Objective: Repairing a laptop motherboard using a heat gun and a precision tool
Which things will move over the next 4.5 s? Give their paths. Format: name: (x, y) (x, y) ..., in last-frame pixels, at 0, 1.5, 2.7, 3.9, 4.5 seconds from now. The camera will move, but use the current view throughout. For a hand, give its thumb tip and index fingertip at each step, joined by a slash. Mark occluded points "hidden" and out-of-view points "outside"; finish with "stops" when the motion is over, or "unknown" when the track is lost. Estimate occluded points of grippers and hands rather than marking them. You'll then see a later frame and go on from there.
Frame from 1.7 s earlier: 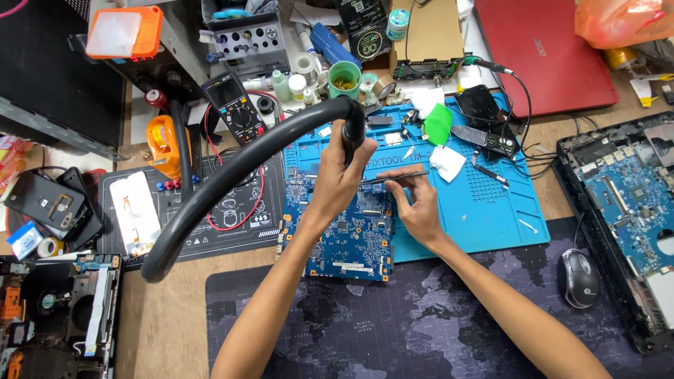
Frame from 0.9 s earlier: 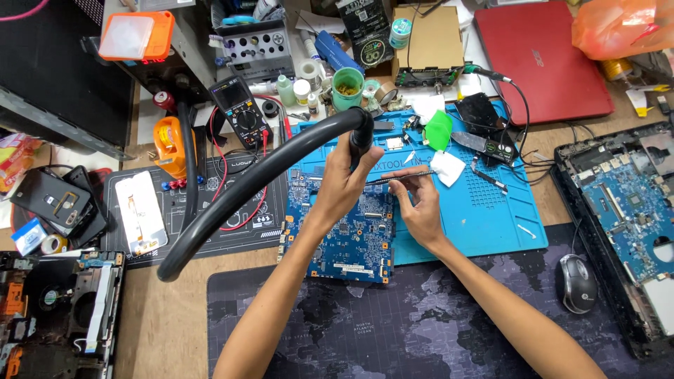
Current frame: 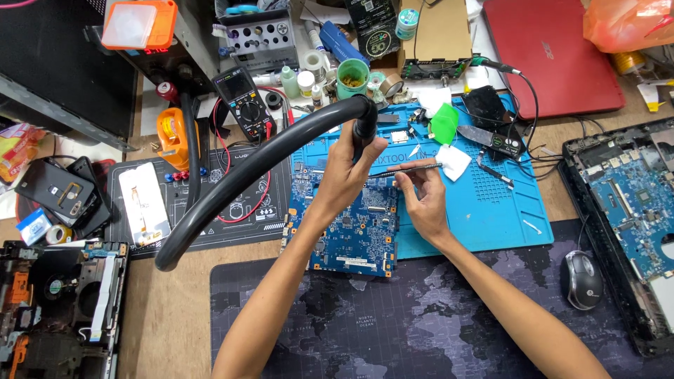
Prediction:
black hot air gun with hose: (363, 131) (363, 132) (359, 130) (345, 128) (277, 118)
dark metal tweezers: (406, 169) (410, 169) (409, 169) (408, 171) (427, 175)
left hand: (382, 140)/(379, 118) (383, 146)/(379, 121) (381, 143)/(376, 122) (368, 136)/(366, 123) (279, 125)/(283, 103)
right hand: (397, 172)/(400, 168) (400, 172)/(402, 167) (401, 172)/(403, 167) (400, 173)/(402, 168) (425, 178)/(424, 168)

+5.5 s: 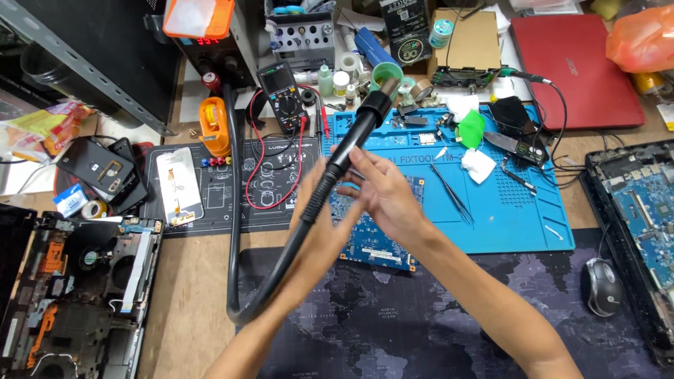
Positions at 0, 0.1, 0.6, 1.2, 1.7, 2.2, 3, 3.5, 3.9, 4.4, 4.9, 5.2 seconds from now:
black hot air gun with hose: (353, 140) (344, 128) (241, 132) (144, 126) (210, 139) (321, 176) (384, 163) (363, 159) (399, 136) (399, 122) stops
dark metal tweezers: (452, 193) (452, 193) (452, 193) (452, 193) (452, 193) (452, 193) (452, 193) (452, 193) (445, 182) (461, 153) (448, 159) (442, 165)
left hand: (368, 198)/(327, 157) (366, 242)/(354, 218) (218, 185)/(199, 172) (138, 165)/(115, 170) (196, 176)/(173, 163) (296, 193)/(293, 176) (384, 176)/(362, 152) (369, 145)/(369, 146) (420, 134)/(418, 125) (421, 128)/(413, 98) stops
right hand: (352, 152)/(335, 153) (337, 146)/(327, 147) (238, 150)/(227, 156) (225, 280)/(217, 264) (237, 254)/(223, 252) (322, 183)/(314, 163) (371, 175)/(379, 150) (439, 182)/(442, 169) (446, 195)/(444, 178) (462, 156)/(459, 148) (436, 162)/(439, 154) (427, 169)/(428, 162)

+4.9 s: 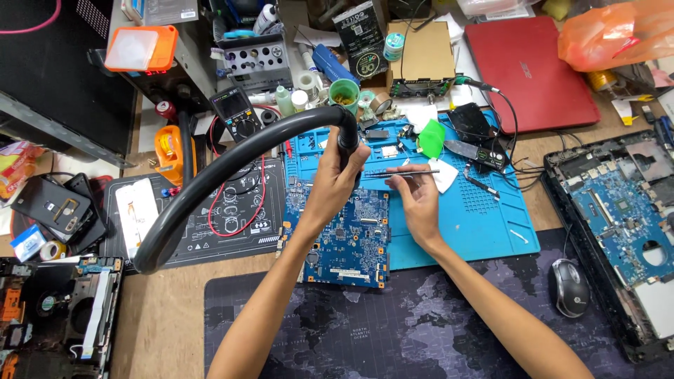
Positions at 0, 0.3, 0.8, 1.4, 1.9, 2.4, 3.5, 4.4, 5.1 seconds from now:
left hand: (368, 148)/(363, 121) (367, 149)/(359, 118) (359, 150)/(359, 131) (367, 159)/(364, 136) (364, 158)/(360, 132) (369, 151)/(366, 129) stops
right hand: (395, 176)/(398, 168) (386, 184)/(387, 177) (389, 181)/(391, 176) stops

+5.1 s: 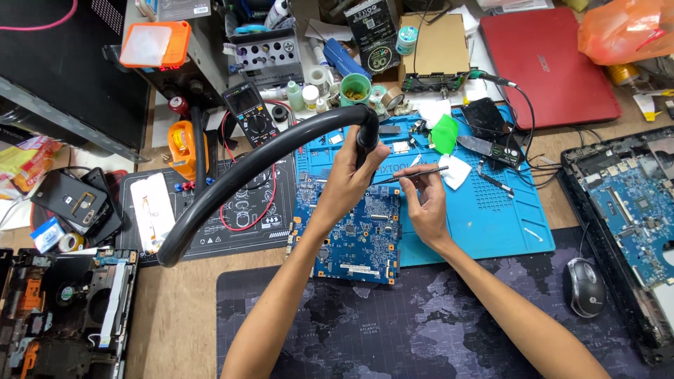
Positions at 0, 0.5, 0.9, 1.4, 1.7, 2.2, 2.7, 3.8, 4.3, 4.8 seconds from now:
dark metal tweezers: (411, 176) (405, 179) (398, 182) stops
right hand: (403, 177)/(404, 172) (396, 181)/(398, 176) (388, 185)/(390, 179) stops

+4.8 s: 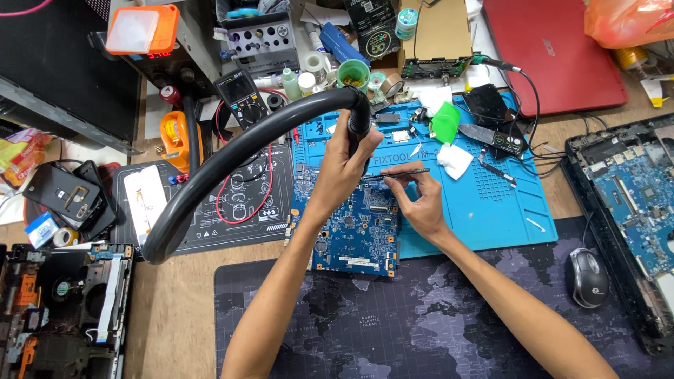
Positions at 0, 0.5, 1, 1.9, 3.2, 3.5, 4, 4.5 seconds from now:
black hot air gun with hose: (359, 124) (359, 125) (351, 125) (304, 129) (345, 128) (348, 128) (312, 131) (319, 130)
dark metal tweezers: (396, 174) (394, 174) (395, 173) (401, 132) (392, 176) stops
left hand: (380, 137)/(372, 106) (382, 136)/(374, 105) (374, 133)/(371, 107) (322, 126)/(322, 116) (366, 134)/(363, 110) (369, 136)/(366, 112) (323, 122)/(324, 113) (329, 120)/(330, 113)
right hand: (385, 178)/(388, 172) (382, 178)/(385, 172) (385, 177)/(386, 172) (389, 135)/(391, 128) (381, 179)/(383, 172) stops

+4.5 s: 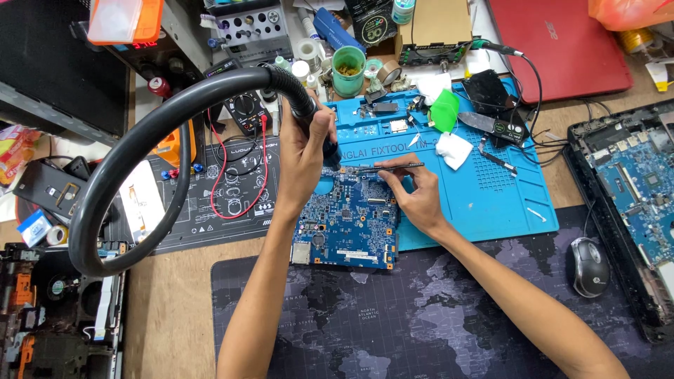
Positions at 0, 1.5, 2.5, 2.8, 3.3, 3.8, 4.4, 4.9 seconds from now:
black hot air gun with hose: (313, 121) (338, 122) stops
left hand: (323, 111)/(325, 103) (355, 123)/(355, 110) (350, 119)/(350, 108) (351, 117)/(351, 107) (354, 122)/(354, 109) (355, 123)/(354, 106) stops

